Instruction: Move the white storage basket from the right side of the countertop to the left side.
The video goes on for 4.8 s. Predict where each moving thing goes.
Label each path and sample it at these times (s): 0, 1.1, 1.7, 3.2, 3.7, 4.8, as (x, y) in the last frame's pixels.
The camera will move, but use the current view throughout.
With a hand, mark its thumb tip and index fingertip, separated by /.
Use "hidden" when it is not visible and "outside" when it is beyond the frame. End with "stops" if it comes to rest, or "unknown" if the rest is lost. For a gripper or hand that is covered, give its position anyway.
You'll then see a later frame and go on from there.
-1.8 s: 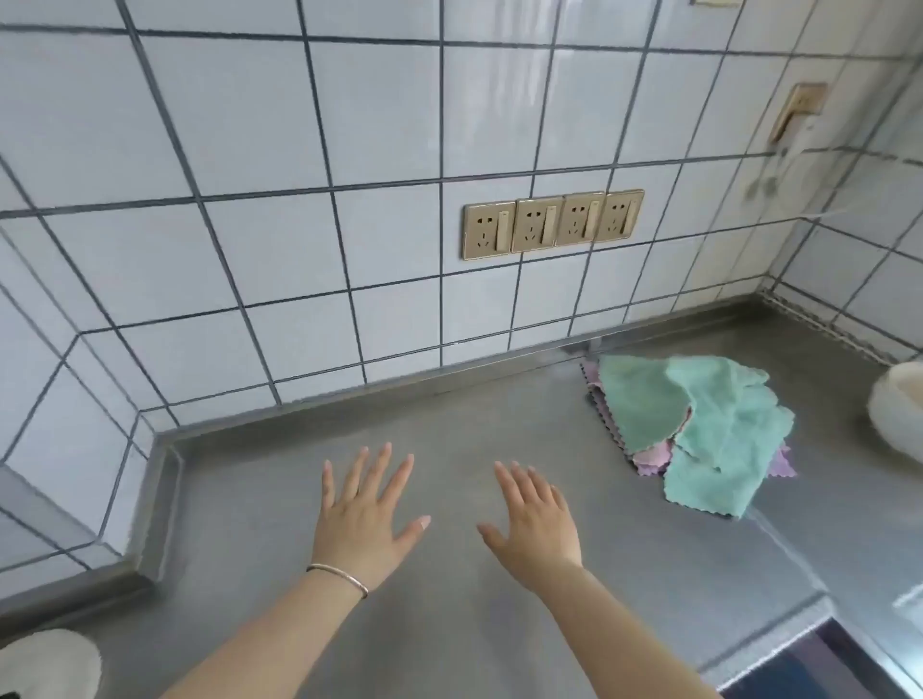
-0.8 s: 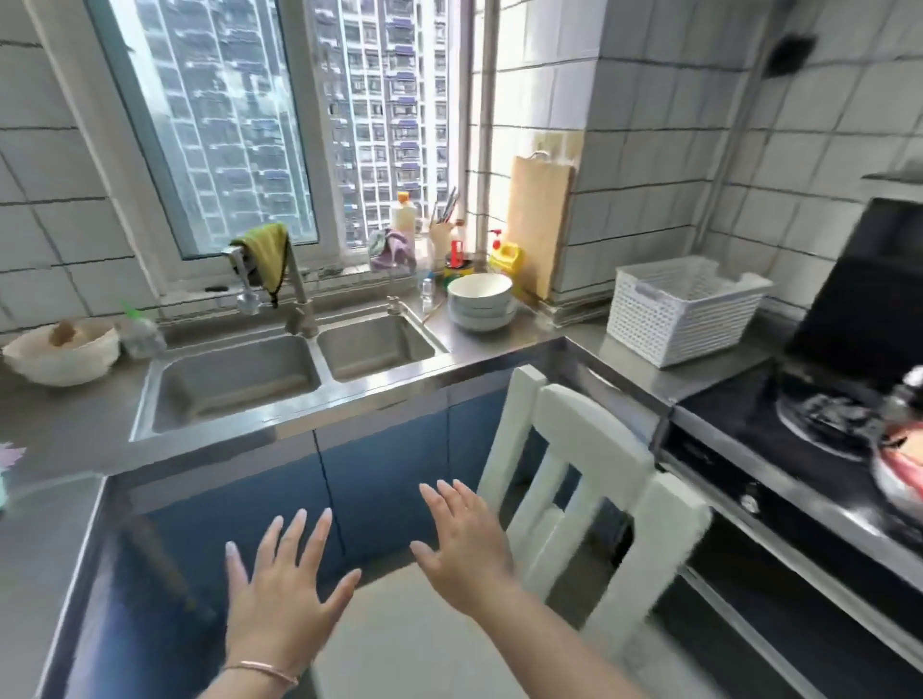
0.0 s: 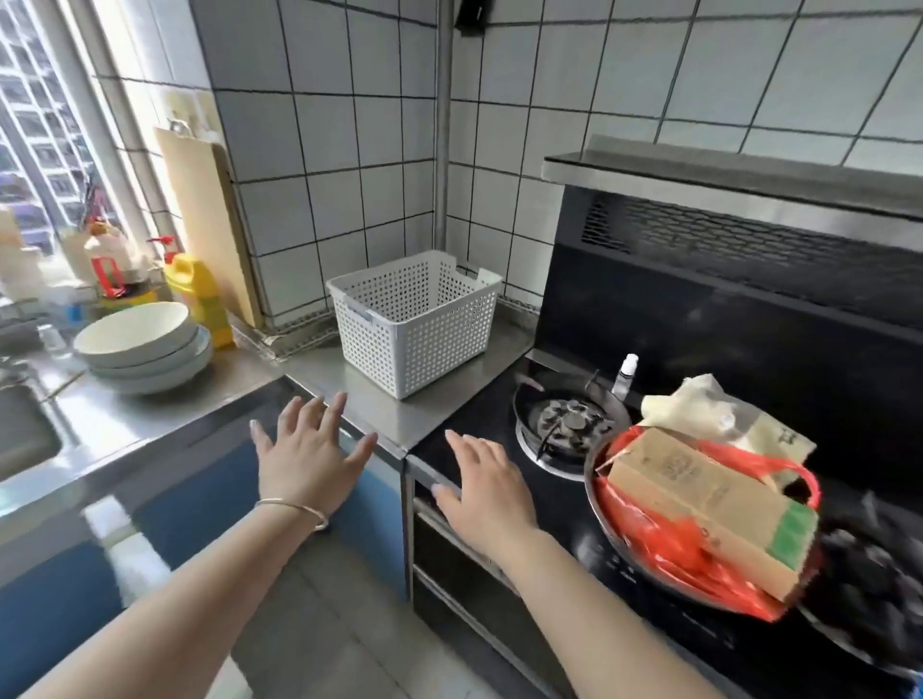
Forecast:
left hand: (372, 426)/(341, 383) (364, 299)/(362, 310) (325, 298)/(335, 296) unknown
right hand: (435, 474)/(449, 420) (474, 257)/(473, 251) (454, 247)/(456, 256) unknown

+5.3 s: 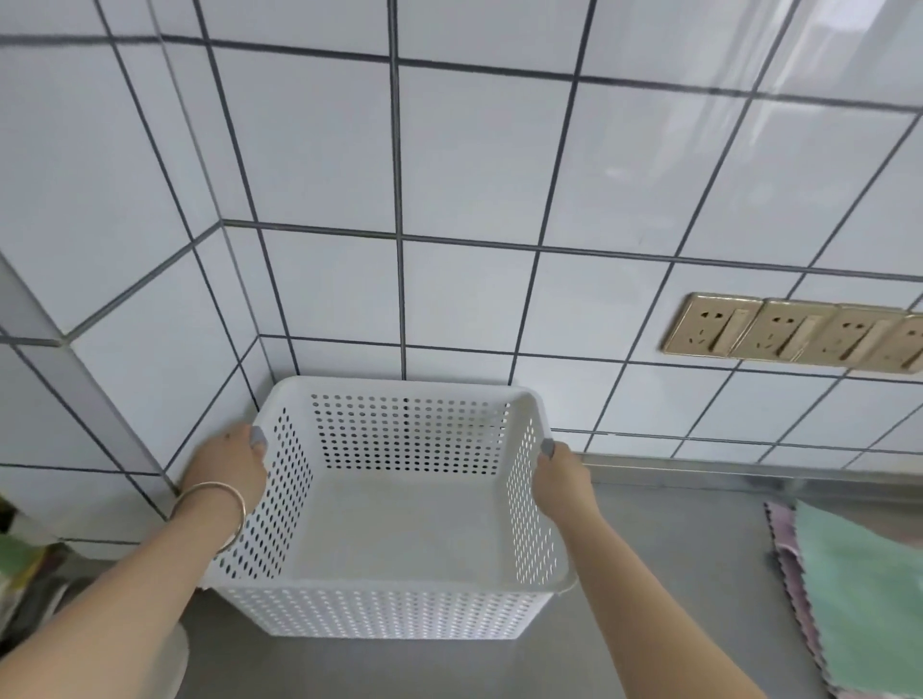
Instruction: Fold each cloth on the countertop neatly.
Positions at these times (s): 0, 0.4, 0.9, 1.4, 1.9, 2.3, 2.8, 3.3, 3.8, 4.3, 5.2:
white perforated storage basket: (397, 507) (362, 493) stops
pink and green cloth: (862, 594) (862, 594) (862, 594) (876, 601) (843, 642) (694, 623) outside outside outside outside outside
right hand: (552, 460)/(544, 446) (657, 556)/(649, 509) outside outside outside (889, 596)/(895, 584) outside outside outside outside outside

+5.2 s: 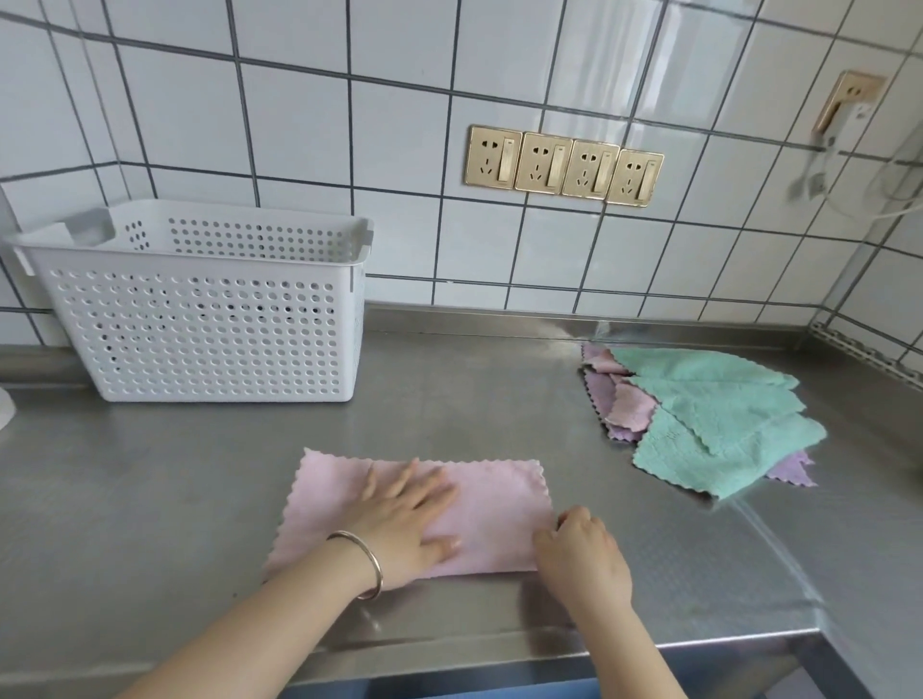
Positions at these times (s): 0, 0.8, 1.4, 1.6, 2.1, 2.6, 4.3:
pink and green cloth: (415, 516) (378, 518) (395, 513) (383, 504) (351, 501) (345, 508) hidden
left hand: (469, 542)/(458, 478) (469, 471)/(483, 475) (461, 437)/(453, 447) (393, 430)/(384, 440) (285, 460)/(289, 453) (288, 476)/(307, 463) (413, 418)/(409, 405)
right hand: (553, 523)/(565, 522) (473, 498)/(470, 497) (432, 514)/(425, 497) (422, 541)/(410, 471) (389, 582)/(358, 523) (358, 578)/(352, 524) (615, 426)/(619, 413)

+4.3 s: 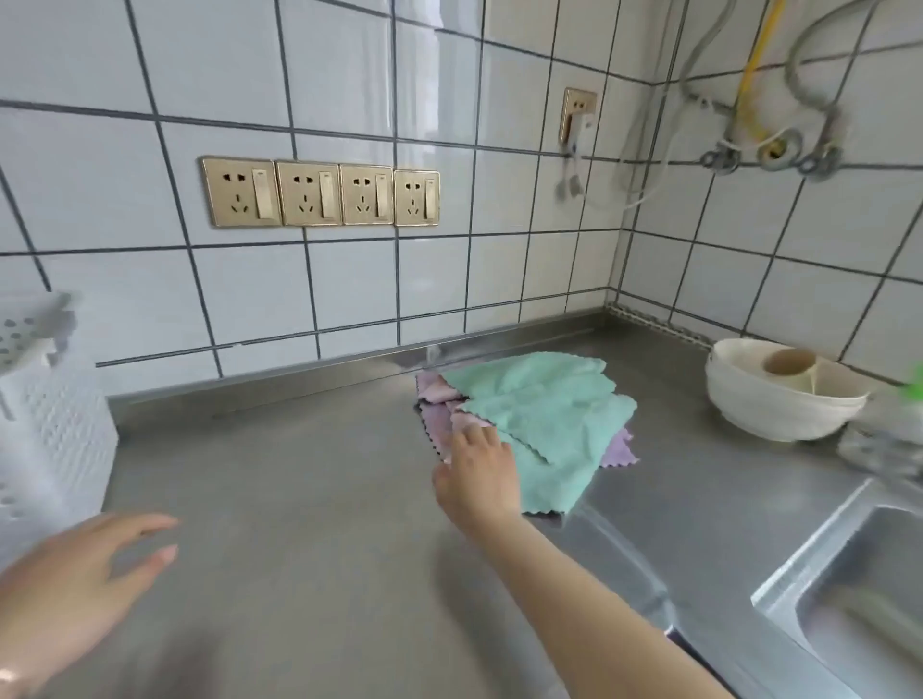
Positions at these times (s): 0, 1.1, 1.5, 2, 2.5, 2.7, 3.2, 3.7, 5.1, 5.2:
pink and green cloth: (545, 411) (565, 383) (557, 314) (283, 392) outside outside outside outside outside outside
left hand: (193, 551)/(191, 531) (494, 412)/(493, 395) (451, 263)/(462, 255) (101, 270)/(107, 277) outside outside outside (49, 678)/outside (310, 597)/(327, 569) (301, 598)/(309, 588)
right hand: (451, 468)/(454, 449) (614, 400)/(628, 387) (645, 291)/(667, 298) (416, 301)/(443, 315) (411, 633)/(437, 624) outside (396, 603)/(409, 619) (400, 567)/(407, 575) (364, 657)/(360, 598) (316, 677)/(309, 619)

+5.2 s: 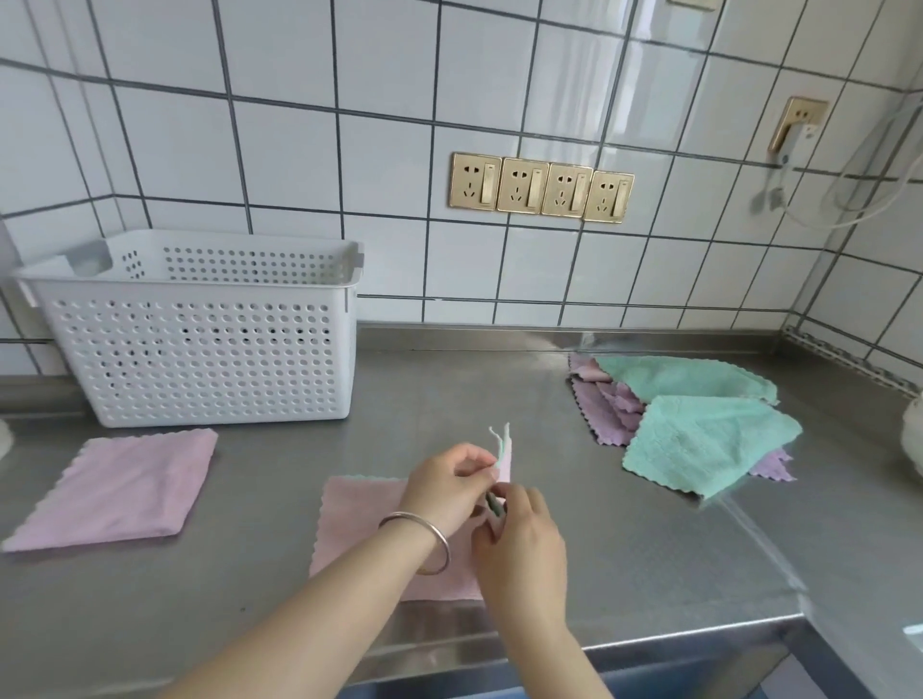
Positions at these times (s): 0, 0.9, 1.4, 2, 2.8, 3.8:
pink and green cloth: (411, 538) (382, 516) (379, 530) (390, 526) (413, 385) (411, 389)
left hand: (492, 471)/(501, 465) (362, 447)/(363, 474) (340, 488)/(311, 512) (392, 554)/(379, 483) (416, 402)/(409, 379) (651, 447)/(637, 409)
right hand: (497, 523)/(495, 487) (427, 580)/(404, 505) (439, 557)/(413, 492) (385, 588)/(399, 597) (419, 406)/(424, 386) (658, 463)/(663, 454)

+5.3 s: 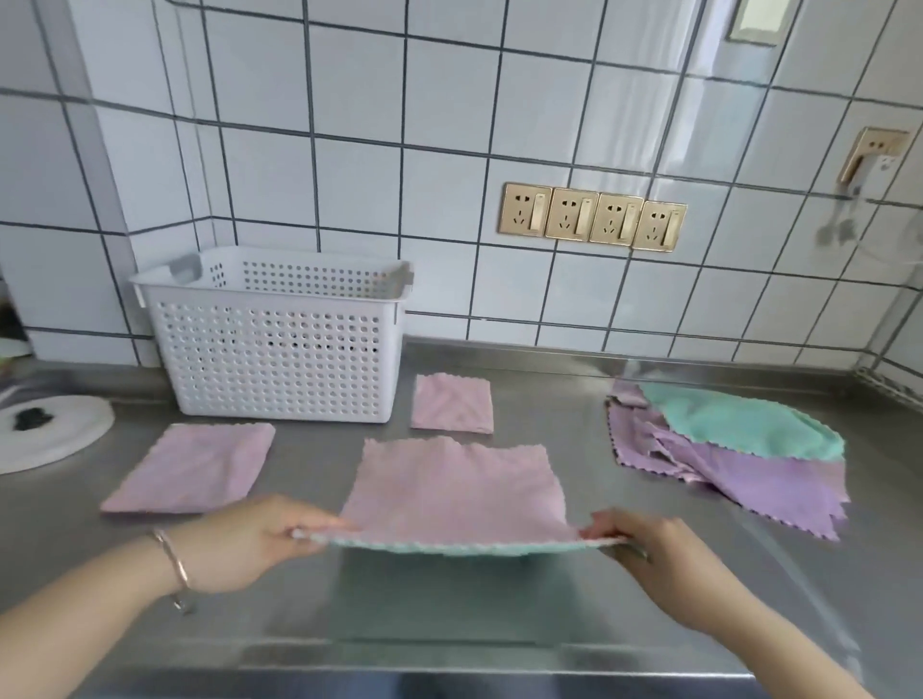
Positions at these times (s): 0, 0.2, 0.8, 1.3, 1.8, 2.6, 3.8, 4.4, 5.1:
pink and green cloth: (454, 500) (449, 543) (464, 546) (464, 542) (461, 537) (458, 540) (435, 530) (400, 526) (389, 527)
left hand: (355, 556)/(373, 538) (328, 619)/(333, 628) (358, 488)/(358, 511) (355, 483)/(344, 490) (417, 493)/(411, 451) (473, 549)/(469, 498) (463, 461)/(461, 474) (376, 467)/(369, 481) (351, 485)/(345, 475)
right hand: (599, 544)/(579, 539) (598, 627)/(602, 637) (555, 523)/(560, 532) (564, 507)/(564, 514) (524, 531)/(523, 496) (572, 554)/(605, 532) (466, 579)/(471, 511) (449, 627)/(424, 549) (429, 584)/(399, 550)

